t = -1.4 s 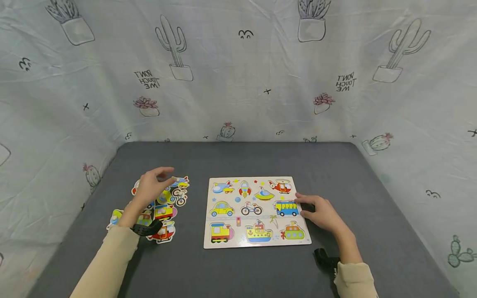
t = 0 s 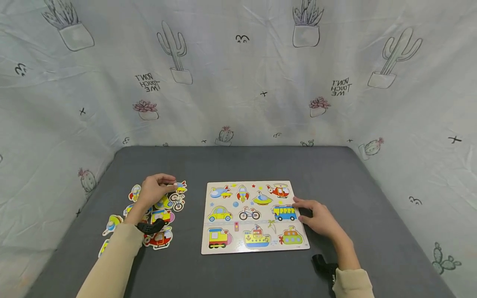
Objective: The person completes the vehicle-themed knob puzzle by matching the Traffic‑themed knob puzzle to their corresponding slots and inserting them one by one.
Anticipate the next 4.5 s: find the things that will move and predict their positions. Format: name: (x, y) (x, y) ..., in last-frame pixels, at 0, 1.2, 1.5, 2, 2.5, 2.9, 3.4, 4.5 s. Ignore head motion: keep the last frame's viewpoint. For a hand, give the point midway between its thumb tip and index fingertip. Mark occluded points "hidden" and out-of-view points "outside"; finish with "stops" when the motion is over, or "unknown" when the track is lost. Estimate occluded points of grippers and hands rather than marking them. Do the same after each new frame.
blue and yellow airplane puzzle piece: (179, 187) (206, 183) (215, 188) (222, 192) stops
left hand: (173, 184) (199, 181) (209, 185) (217, 188) (218, 189) (218, 190) (218, 189) (213, 189)

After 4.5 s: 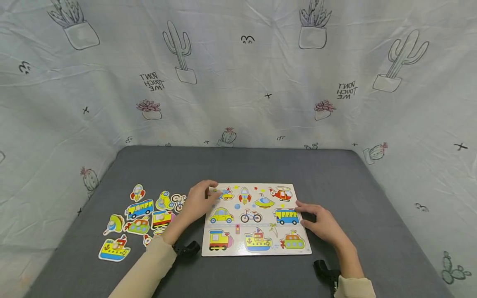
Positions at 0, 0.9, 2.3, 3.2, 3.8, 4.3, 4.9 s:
red-finned rocket puzzle piece: (138, 193) (138, 192) (139, 193) (150, 184) (196, 188) (234, 198) (245, 198)
left hand: (215, 190) (131, 190) (132, 192) (143, 181) (190, 186) (231, 195) (243, 195)

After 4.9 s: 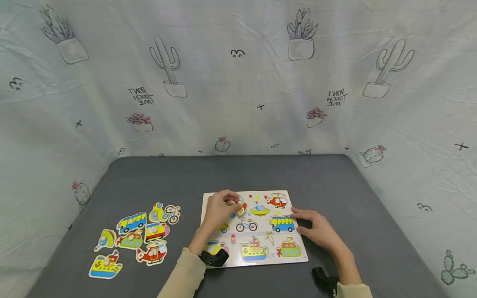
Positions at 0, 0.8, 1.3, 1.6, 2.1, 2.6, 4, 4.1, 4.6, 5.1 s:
left hand: (238, 203) (237, 203) (237, 203) (238, 203) (238, 203) (238, 202) (99, 236) stops

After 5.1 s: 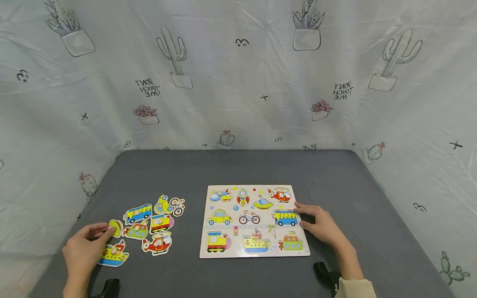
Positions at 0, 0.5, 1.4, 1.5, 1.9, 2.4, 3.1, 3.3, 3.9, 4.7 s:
yellow-green flying saucer puzzle piece: (115, 228) (115, 228) (115, 227) (115, 226) (120, 225) (131, 220) (195, 200) (209, 200) (246, 202) (263, 204)
left hand: (103, 228) (101, 228) (104, 224) (105, 224) (110, 222) (123, 216) (190, 198) (207, 198) (245, 199) (261, 202)

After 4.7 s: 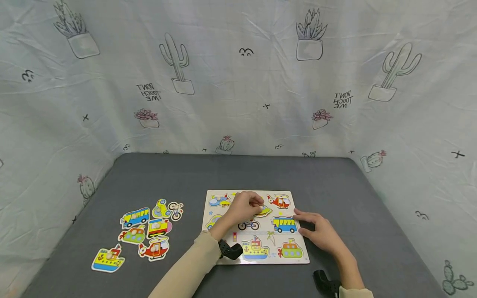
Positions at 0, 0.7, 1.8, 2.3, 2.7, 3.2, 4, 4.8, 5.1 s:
left hand: (260, 208) (263, 209) (263, 209) (263, 208) (263, 208) (264, 208) (167, 228) (150, 248) (151, 250)

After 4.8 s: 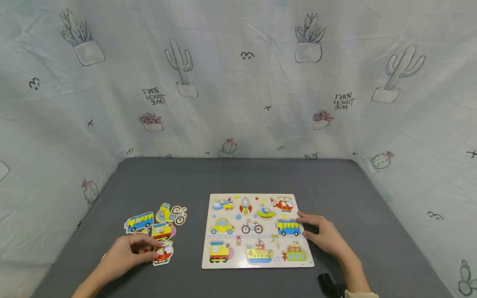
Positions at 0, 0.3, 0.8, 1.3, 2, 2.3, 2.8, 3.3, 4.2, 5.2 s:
red helicopter puzzle piece: (160, 252) (161, 253) (160, 252) (161, 251) (173, 236) (186, 231) (196, 223) (208, 224) (247, 213) (277, 205)
left hand: (155, 252) (155, 254) (154, 256) (154, 254) (168, 239) (180, 234) (192, 226) (203, 227) (242, 215) (273, 203)

